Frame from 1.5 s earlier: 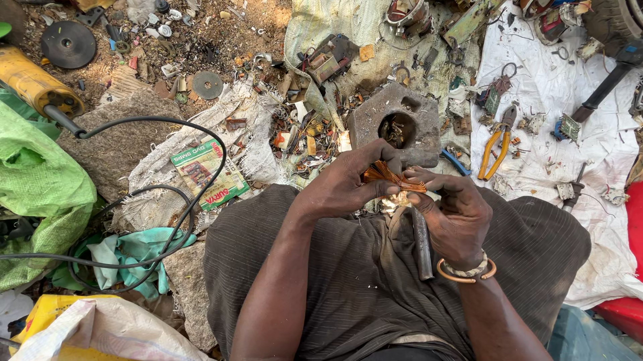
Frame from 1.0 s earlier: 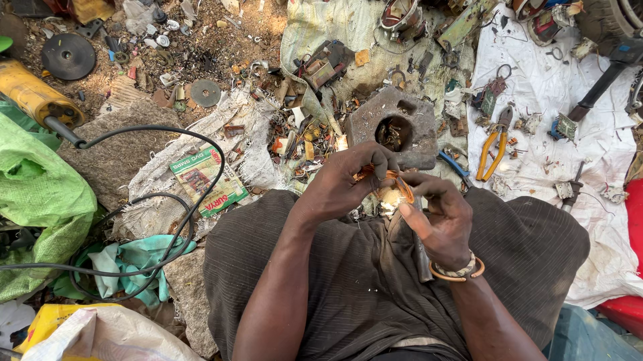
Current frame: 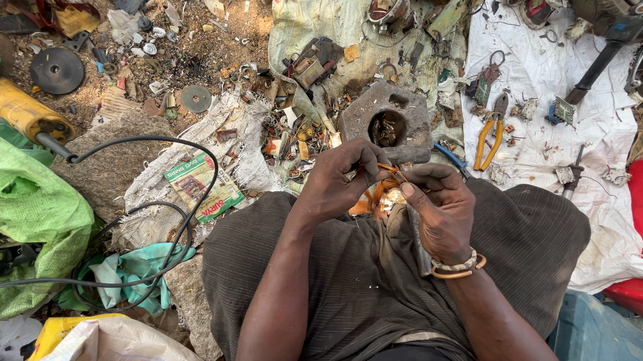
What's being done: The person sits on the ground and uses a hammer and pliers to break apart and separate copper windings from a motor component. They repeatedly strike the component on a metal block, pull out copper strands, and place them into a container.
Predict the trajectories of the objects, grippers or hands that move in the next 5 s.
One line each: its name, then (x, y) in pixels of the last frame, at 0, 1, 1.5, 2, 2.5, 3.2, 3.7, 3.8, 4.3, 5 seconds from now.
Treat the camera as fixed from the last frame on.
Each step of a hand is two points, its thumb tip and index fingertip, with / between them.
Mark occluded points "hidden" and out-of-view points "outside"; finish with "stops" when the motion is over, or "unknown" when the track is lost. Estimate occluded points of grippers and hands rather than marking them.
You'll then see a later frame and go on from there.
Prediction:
copper wire winding bundle: (386, 180) (383, 175) (385, 175) (380, 165) (372, 164) (386, 162) (396, 166) (393, 166) (397, 179) (393, 175)
left hand: (382, 176)/(371, 175) (392, 171)/(392, 163) (393, 166)/(389, 162) (389, 162)/(385, 158) (378, 150)/(371, 137) (378, 177)/(380, 138) (390, 178)/(392, 160) (390, 179)/(392, 161) (389, 181)/(387, 166) (387, 182)/(385, 169)
right hand: (409, 191)/(419, 172) (410, 183)/(429, 164) (401, 179)/(407, 162) (403, 169)/(402, 159) (451, 161)/(437, 144) (394, 183)/(409, 144) (404, 180)/(415, 162) (409, 179)/(417, 166) (444, 189)/(427, 187) (413, 181)/(418, 169)

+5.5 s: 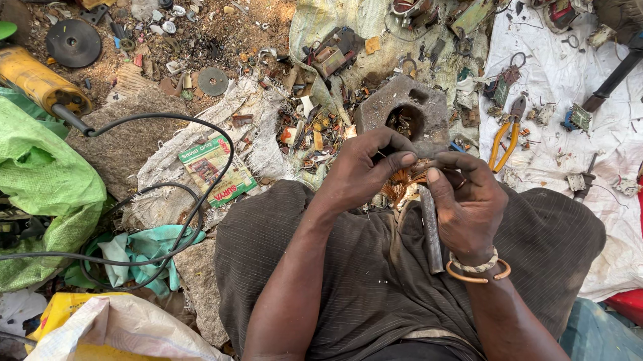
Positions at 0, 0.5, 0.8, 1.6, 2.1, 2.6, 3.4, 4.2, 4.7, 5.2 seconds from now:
copper wire winding bundle: (408, 175) (407, 177) (412, 181) (412, 171) (398, 164) (411, 155) (435, 164) (439, 171) (400, 208) (420, 168)
left hand: (412, 160)/(410, 157) (411, 159)/(406, 151) (421, 174)/(416, 157) (408, 162)/(403, 160) (405, 145)/(404, 133) (399, 161)/(402, 111) (410, 170)/(413, 137) (416, 182)/(417, 147) (415, 168)/(412, 157) (418, 172)/(414, 148)
right hand: (433, 175)/(440, 160) (421, 181)/(417, 171) (420, 181)/(419, 171) (453, 153)/(444, 150) (466, 200)/(471, 117) (428, 172)/(435, 153) (449, 169)/(441, 156) (447, 184)/(426, 154) (426, 182)/(408, 177) (422, 172)/(437, 138)

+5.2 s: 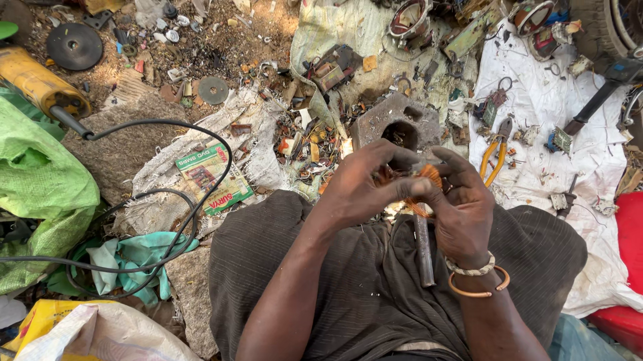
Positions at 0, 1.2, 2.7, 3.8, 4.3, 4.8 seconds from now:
copper wire winding bundle: (420, 180) (415, 182) (428, 186) (414, 162) (387, 180) (382, 197)
left hand: (419, 184)/(415, 161) (407, 190)/(403, 176) (404, 191)/(418, 179) (402, 170)/(412, 163) (316, 138)/(345, 149) (352, 241)/(319, 176)
right hand: (422, 184)/(436, 151) (430, 189)/(440, 177) (433, 189)/(445, 174) (429, 177)/(437, 183) (430, 193)/(445, 187) (432, 211)/(446, 206)

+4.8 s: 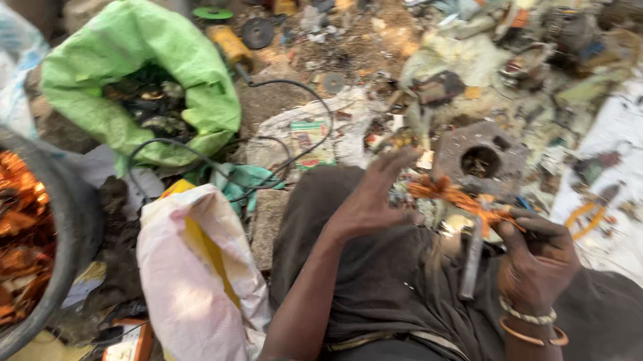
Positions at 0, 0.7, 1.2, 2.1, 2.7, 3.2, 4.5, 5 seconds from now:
copper wire winding bundle: (460, 201) (511, 246) (506, 250) (528, 250) (519, 232) (522, 237) (500, 237) (499, 230)
left hand: (420, 221)/(412, 158) (490, 255)/(488, 209) (502, 250)/(495, 237) (498, 280)/(482, 215) (499, 255)/(500, 227) (505, 244)/(504, 227) (490, 243)/(492, 226) (490, 246)/(477, 198)
right hand: (506, 228)/(523, 226) (552, 270)/(564, 264) (562, 272)/(552, 268) (575, 246)/(549, 225) (524, 226)/(526, 212) (541, 231)/(541, 214) (484, 248)/(494, 217) (500, 245)/(489, 228)

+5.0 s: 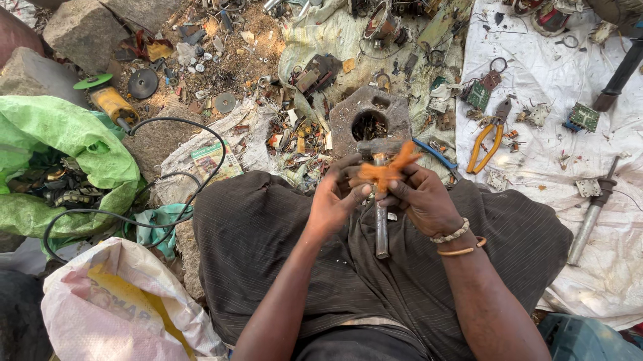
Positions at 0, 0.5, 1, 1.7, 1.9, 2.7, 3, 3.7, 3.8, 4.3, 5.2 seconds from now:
copper wire winding bundle: (386, 170) (391, 183) (369, 176) (392, 186) (381, 177) (196, 225) hidden hidden hidden hidden hidden
left hand: (372, 187)/(358, 151) (385, 203)/(405, 184) (365, 171)/(363, 150) (371, 195)/(379, 185) (369, 172)/(372, 163) (158, 249)/(159, 253) outside (212, 147)/(181, 130) (220, 119)/(193, 101) (255, 74)/(238, 62) (266, 65)/(259, 56)
right hand: (395, 183)/(386, 173) (380, 190)/(375, 185) (373, 197)/(376, 196) (385, 188)/(382, 174) (383, 189)/(376, 173) (376, 170)/(370, 166) (424, 110)/(419, 105) (545, 89)/(549, 86) (542, 82)/(547, 79) outside outside

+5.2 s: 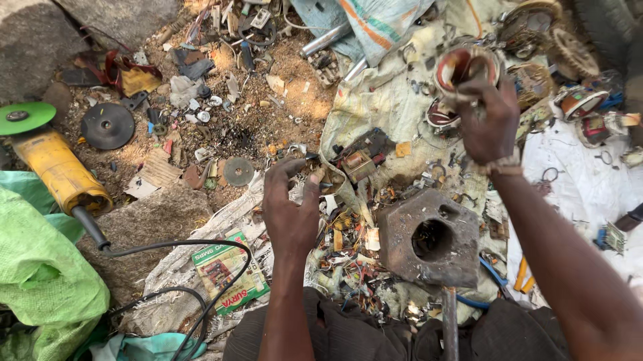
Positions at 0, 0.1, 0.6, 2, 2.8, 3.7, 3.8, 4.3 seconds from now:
metal-handled hammer: (449, 316) (449, 316) (449, 316) (464, 301) (458, 295) (485, 302) (529, 299) (482, 292)
copper-wound component with white plastic ring: (468, 72) (488, 155) (455, 305) hidden outside (440, 294) (438, 293) (428, 288)
left hand: (313, 181)/(302, 166) (334, 187)/(325, 172) (431, 274)/(413, 250) (356, 226)/(356, 225) (381, 224)/(369, 219) (398, 252)/(390, 242) (401, 252)/(391, 245) (386, 249)/(383, 244)
right hand: (452, 101)/(463, 96) (472, 138)/(471, 135) (436, 262)/(419, 245) (439, 274)/(435, 278) (445, 337)/(455, 310) (482, 339)/(481, 310) (511, 357)/(517, 322) (479, 332)/(476, 299)

